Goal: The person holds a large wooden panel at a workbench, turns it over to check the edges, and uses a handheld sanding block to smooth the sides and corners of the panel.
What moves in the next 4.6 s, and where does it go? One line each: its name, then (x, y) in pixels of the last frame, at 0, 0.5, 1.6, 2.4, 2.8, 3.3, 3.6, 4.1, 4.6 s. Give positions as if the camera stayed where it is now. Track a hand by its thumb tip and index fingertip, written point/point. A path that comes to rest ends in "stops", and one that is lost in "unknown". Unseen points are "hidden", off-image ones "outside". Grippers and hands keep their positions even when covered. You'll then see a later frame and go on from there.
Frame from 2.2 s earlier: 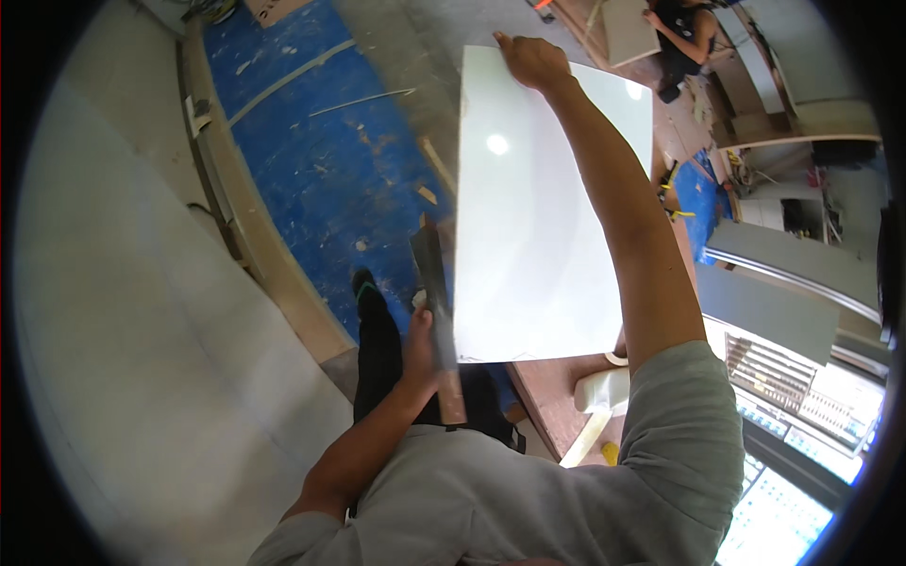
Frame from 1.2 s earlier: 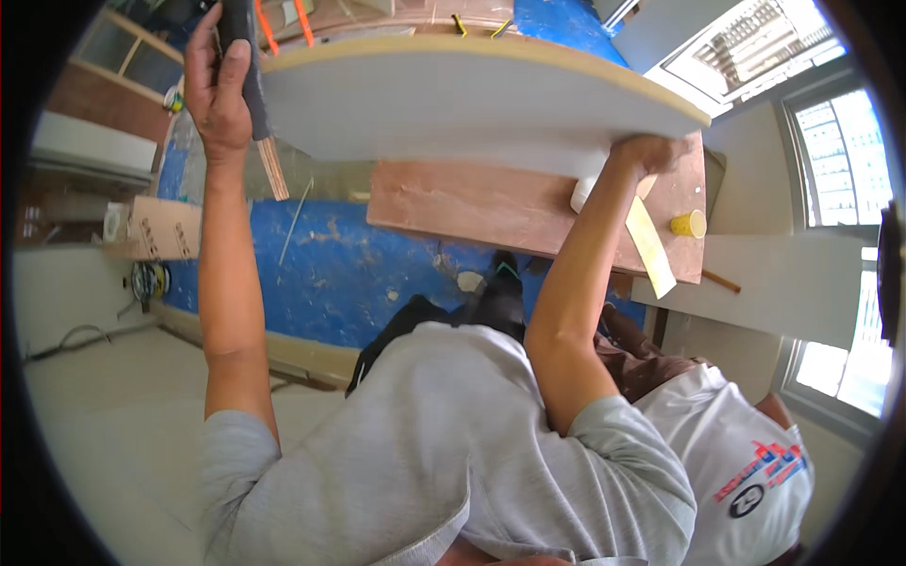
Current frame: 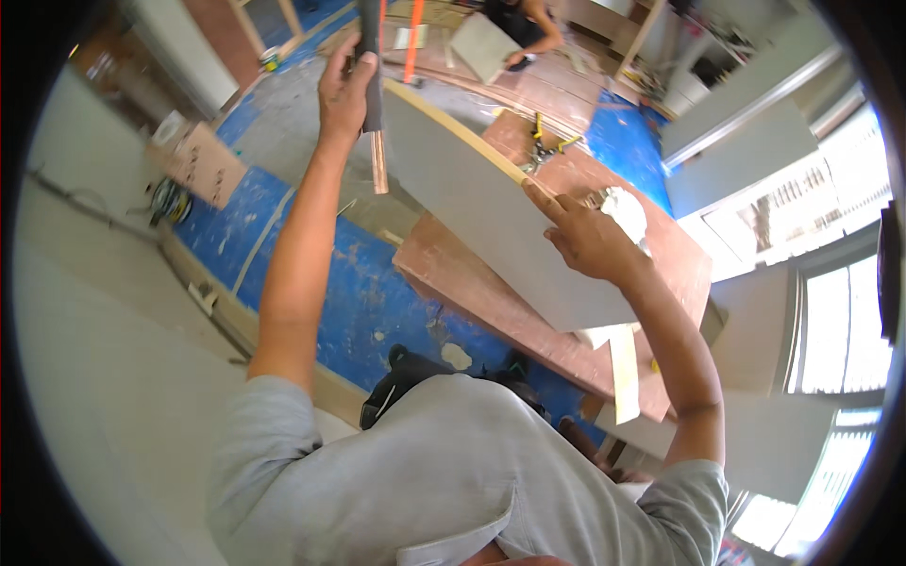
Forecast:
large white laminated wooden panel: (495, 212) (518, 240) (541, 237) (525, 244) (510, 231) (505, 233) (527, 240) (581, 273) (586, 262)
long wooden sanding block with dark sandpaper: (372, 71) (418, 251) (443, 263) (464, 261) stops
left hand: (369, 58)/(359, 38) (415, 237)/(381, 221) (466, 266)/(441, 254) (499, 118)/(457, 83) (448, 81)/(405, 56) (419, 74)/(389, 50) (524, 146)/(497, 100) (589, 198)/(558, 146) (669, 279)/(654, 221)
right hand: (552, 237)/(531, 184) (534, 225)/(514, 179) (568, 269)/(553, 221) (566, 277)/(571, 263) (570, 282)/(572, 257) (575, 283)/(574, 261) (567, 277)/(568, 260) (622, 334)/(614, 277) (607, 327)/(606, 312)

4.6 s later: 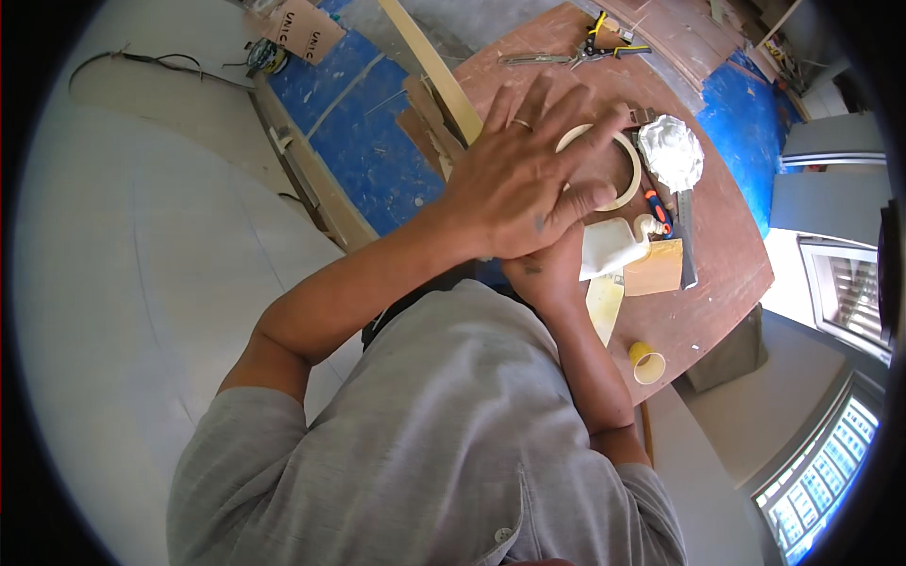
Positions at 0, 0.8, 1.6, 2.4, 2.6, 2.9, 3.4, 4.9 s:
large white laminated wooden panel: (460, 127) (450, 111) (451, 110) (477, 85) (491, 83) (482, 85) (457, 77) (438, 103)
left hand: (608, 203)/(609, 108) (586, 160)/(568, 63) outside outside outside outside (517, 59)/(527, 49) (445, 147)/(423, 131)
right hand: (504, 232)/(502, 210) (506, 233)/(504, 198) (514, 241)/(518, 187) (585, 170)/(628, 131) (550, 103)/(576, 64) (549, 110)/(560, 66) (550, 93)/(568, 94) (493, 154)/(480, 87)

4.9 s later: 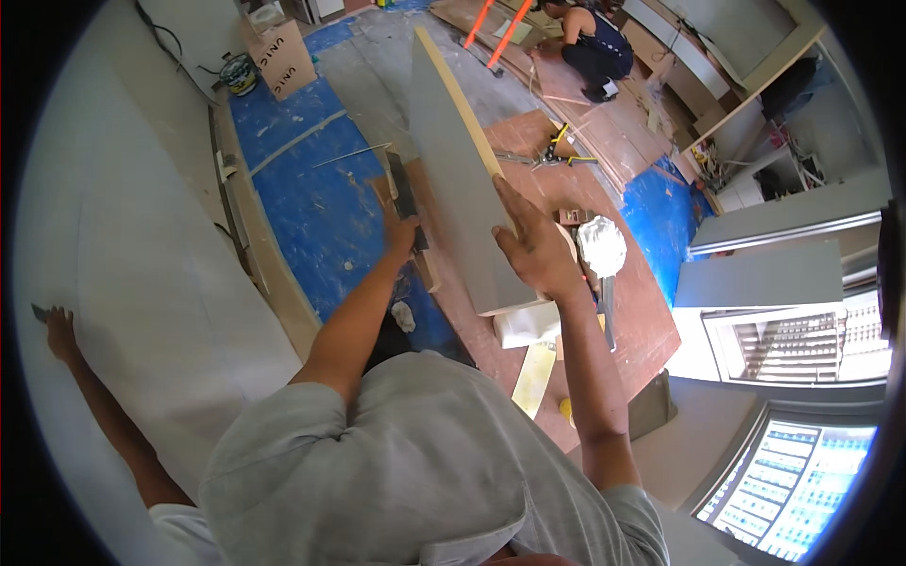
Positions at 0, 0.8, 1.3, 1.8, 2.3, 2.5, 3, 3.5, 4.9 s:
large white laminated wooden panel: (467, 184) (476, 208) (487, 227) (467, 193) (463, 178) (474, 205) (446, 171) (437, 155) (447, 127)
long wooden sanding block with dark sandpaper: (406, 209) (446, 111) (477, 145) (437, 118) (406, 90) (439, 96) (398, 69) (368, 50) (358, 34)
left hand: (415, 218)/(395, 198) (453, 124)/(429, 93) (473, 162)/(458, 133) (434, 129)/(426, 124) (412, 94)/(406, 92) (453, 136)/(443, 119) (423, 93)/(415, 85) (398, 58)/(391, 56) (382, 44)/(386, 48)
right hand: (501, 235)/(503, 181) (484, 198)/(480, 141) (471, 202)/(481, 148) (467, 203)/(477, 148) (473, 202)/(482, 140) (467, 175)/(475, 117) (463, 168)/(466, 110) (455, 156)/(449, 101) (427, 56)/(439, 48)

